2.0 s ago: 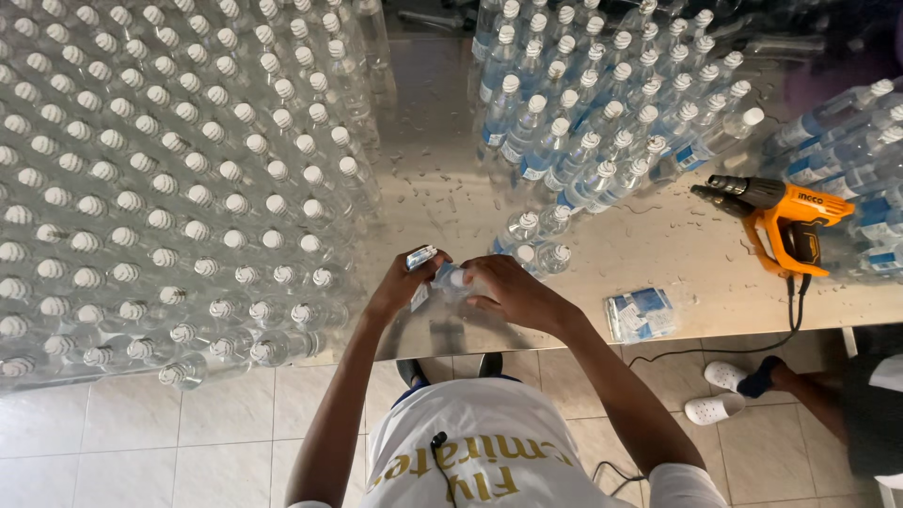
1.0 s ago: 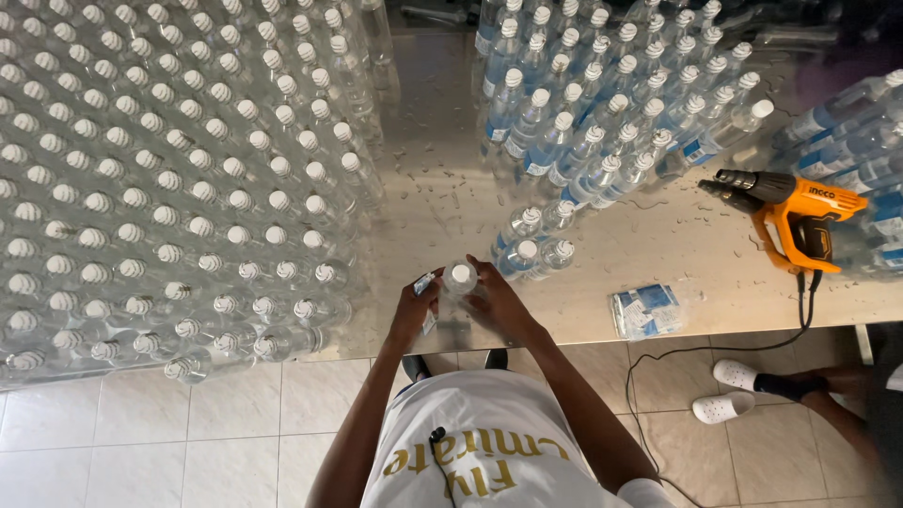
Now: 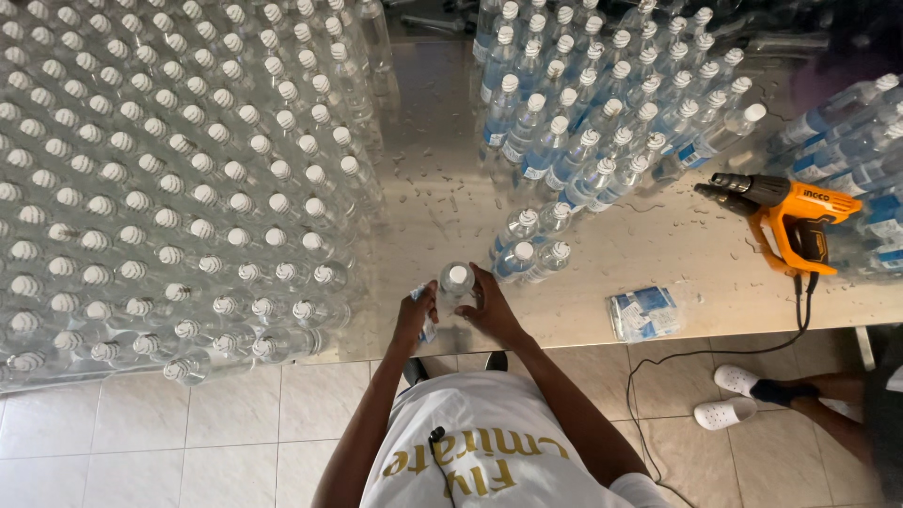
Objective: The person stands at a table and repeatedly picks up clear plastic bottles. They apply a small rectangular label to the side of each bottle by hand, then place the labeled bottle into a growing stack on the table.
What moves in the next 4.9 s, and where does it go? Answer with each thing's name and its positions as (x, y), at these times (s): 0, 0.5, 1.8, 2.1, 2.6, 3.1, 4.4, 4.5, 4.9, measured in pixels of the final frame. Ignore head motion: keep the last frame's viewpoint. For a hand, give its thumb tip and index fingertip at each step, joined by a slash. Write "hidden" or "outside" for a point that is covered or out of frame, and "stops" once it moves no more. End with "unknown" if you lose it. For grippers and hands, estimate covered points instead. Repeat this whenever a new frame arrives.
bunch of blue and white labels: (422, 303) (445, 311) (437, 303) (416, 315) (403, 335) (382, 332) (415, 319) (418, 324) (426, 327)
clear bottle with white cap: (456, 281) (473, 279) (489, 238) stops
blue and white label sleeve: hidden hidden hidden hidden (400, 308) (385, 320) (443, 311) (448, 314) (454, 318)
left hand: (433, 287)/(440, 293) (454, 284)/(462, 291) (425, 271)/(445, 265) (398, 288)/(420, 279) (385, 320)/(403, 310) (350, 313)/(375, 298) (430, 311)/(432, 296) (435, 318)/(439, 306) (448, 314)/(454, 320)
right hand: (454, 309)/(471, 265) (505, 297)/(521, 293) (454, 299)/(457, 300) (418, 301)/(427, 297) (397, 303)/(398, 298) (380, 317)/(383, 310) (444, 303)/(442, 304) (447, 305)/(445, 305) (450, 312)/(434, 307)

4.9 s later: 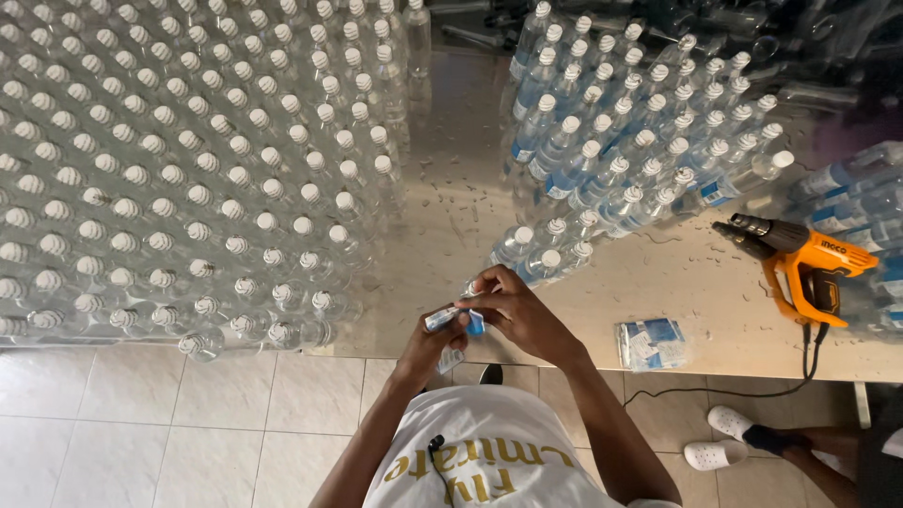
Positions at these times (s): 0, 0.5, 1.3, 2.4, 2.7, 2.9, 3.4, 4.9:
bunch of blue and white labels: (443, 327) (440, 292) (438, 287) (440, 310) (439, 315) (440, 313) (441, 313) (417, 328)
clear bottle with white cap: (473, 294) (473, 294) (477, 287) (472, 298) (470, 297) (470, 295) (469, 296) (507, 275)
blue and white label sleeve: (474, 322) (477, 282) (475, 285) hidden hidden hidden hidden (500, 281)
left hand: (467, 317)/(472, 323) (465, 280)/(460, 293) (460, 278)/(463, 282) (461, 314)/(454, 287) (460, 315)/(448, 293) (461, 318)/(450, 297) (463, 316)/(454, 296) (428, 311)/(433, 308)
right hand: (473, 315)/(458, 308) (481, 292)/(484, 255) (493, 289)/(494, 292) (459, 318)/(475, 278) (456, 315)/(471, 283) (457, 316)/(470, 286) (455, 315)/(473, 286) (487, 296)/(518, 296)

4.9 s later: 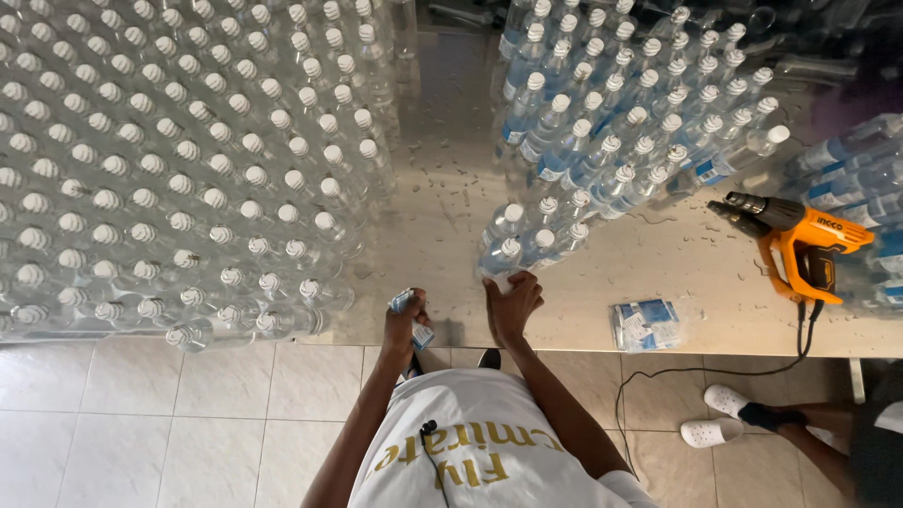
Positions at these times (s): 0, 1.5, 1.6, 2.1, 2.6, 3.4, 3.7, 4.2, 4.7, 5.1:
bunch of blue and white labels: (411, 315) (420, 327) (417, 327) (413, 326) (432, 325) (416, 268) (420, 280) (426, 286) (432, 286) (455, 260)
clear bottle with white cap: (322, 292) (322, 292) (322, 292) (322, 292) (322, 292) (456, 271) (456, 275) (456, 277) (455, 275) (474, 245)
blue and white label sleeve: hidden hidden hidden (445, 323) (464, 307) (453, 273) (453, 283) hidden hidden hidden
left hand: (421, 298)/(426, 295) (417, 301)/(429, 289) (413, 302)/(425, 289) (401, 293)/(416, 297) (448, 298)/(457, 307) (437, 257)/(444, 256) (447, 284)/(450, 256) (451, 297)/(447, 264) (457, 296)/(441, 270) (476, 267)/(459, 241)
right hand: (481, 282)/(513, 280) (447, 322)/(447, 320) (431, 324)/(443, 322) (453, 315)/(453, 302) (474, 291)/(465, 287) (467, 284)/(477, 279) (461, 297)/(471, 274) (446, 297)/(461, 263) (477, 307)/(487, 286) (518, 303)/(520, 286)

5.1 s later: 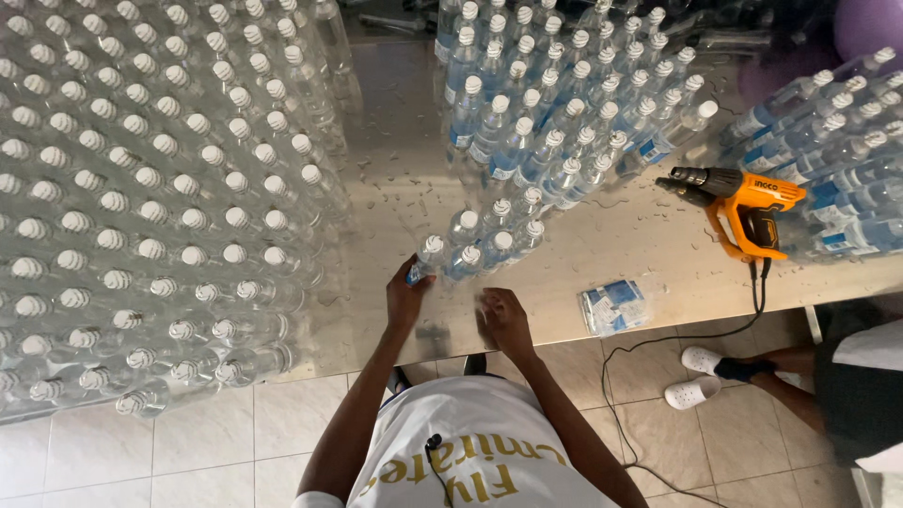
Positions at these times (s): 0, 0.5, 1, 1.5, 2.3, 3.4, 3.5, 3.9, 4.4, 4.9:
bunch of blue and white labels: (416, 272) (350, 325) (338, 337) (379, 347) (341, 319) (351, 275) (352, 281) (342, 296) (353, 297) (364, 308)
clear bottle with white cap: (286, 264) (286, 264) (339, 284) (389, 294) (389, 294) (389, 294) (389, 294) (383, 293) (384, 295) (393, 294)
blue and white label sleeve: hidden hidden hidden hidden (373, 320) (387, 285) (390, 288) (380, 290) (386, 297) (393, 296)
left hand: (438, 276)/(418, 253) (349, 298)/(353, 297) (333, 319)/(332, 295) (375, 324)/(380, 307) (363, 295)/(367, 306) (375, 267)/(379, 269) (378, 274)/(383, 273) (367, 282)/(372, 273) (376, 284)/(383, 276) (397, 308)/(385, 278)
right hand: (485, 306)/(484, 289) (366, 295)/(358, 275) (341, 305)/(358, 271) (394, 344)/(406, 338) (397, 316)/(396, 312) (411, 302)/(416, 296) (411, 302)/(412, 296) (405, 303)/(410, 285) (413, 301)/(405, 280) (404, 310)/(408, 263)

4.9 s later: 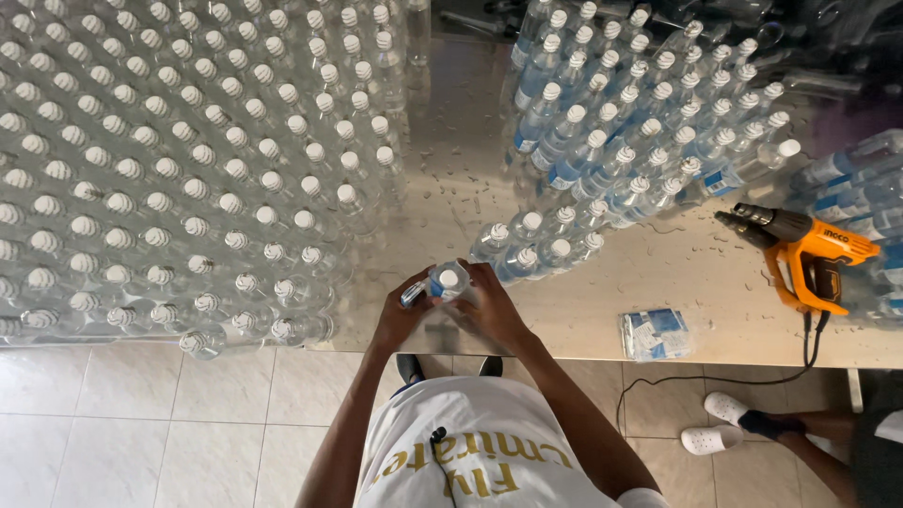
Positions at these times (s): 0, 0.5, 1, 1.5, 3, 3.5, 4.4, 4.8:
bunch of blue and white labels: (412, 294) (413, 299) (416, 307) (418, 307) (417, 329) (375, 364) (390, 329) (395, 325)
clear bottle with white cap: (447, 284) (448, 289) (449, 290) (447, 290) (474, 227) stops
clear bottle with white cap: (322, 261) (322, 261) (322, 261) (322, 261) (322, 261) (356, 275) (418, 289) (418, 289)
blue and white label sleeve: (443, 286) hidden hidden hidden (466, 238) stops
left hand: (444, 298)/(435, 268) (445, 302)/(430, 272) (444, 306)/(426, 283) (442, 304)/(426, 285) (428, 317)/(427, 301) (380, 336)/(396, 324) (389, 303)/(406, 293) (365, 295)/(402, 286)
right hand: (449, 302)/(460, 257) (445, 307)/(448, 259) (437, 307)/(446, 272) (437, 308)/(449, 272) (474, 342)/(463, 328) (352, 296)/(367, 258) (394, 331)/(411, 326) (430, 315)/(428, 308)

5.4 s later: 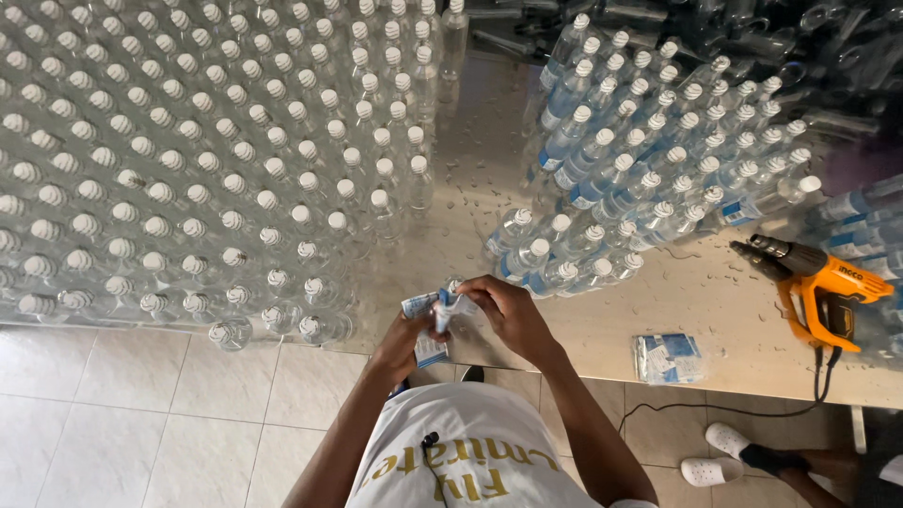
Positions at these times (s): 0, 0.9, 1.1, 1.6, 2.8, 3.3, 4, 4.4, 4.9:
bunch of blue and white labels: (425, 327) (418, 285) (421, 288) (422, 301) (460, 312) (390, 314) (376, 363) (404, 333) (417, 335)
clear bottle with white cap: (454, 292) (455, 288) (456, 290) (457, 294) (504, 290) (523, 289) stops
clear bottle with white cap: (320, 327) (320, 327) (320, 327) (320, 327) (320, 327) (320, 327) (372, 321) (448, 304) (447, 300)
blue and white label sleeve: (447, 309) (452, 287) (453, 294) hidden (493, 296) (507, 293) stops
left hand: (439, 308)/(442, 311) (441, 281)/(445, 283) (442, 291)/(449, 275) (446, 306)/(443, 282) (478, 301)/(473, 310) (408, 316)/(413, 324) (397, 343)/(398, 341) (412, 313)/(426, 289) (420, 313)/(432, 293)
right hand: (473, 294)/(460, 288) (470, 308)/(472, 302) (465, 310)/(471, 284) (447, 316)/(464, 278) (503, 350)/(504, 336) (404, 309)/(397, 292) (387, 322)/(405, 295) (432, 331)/(456, 291) (437, 329)/(448, 319)

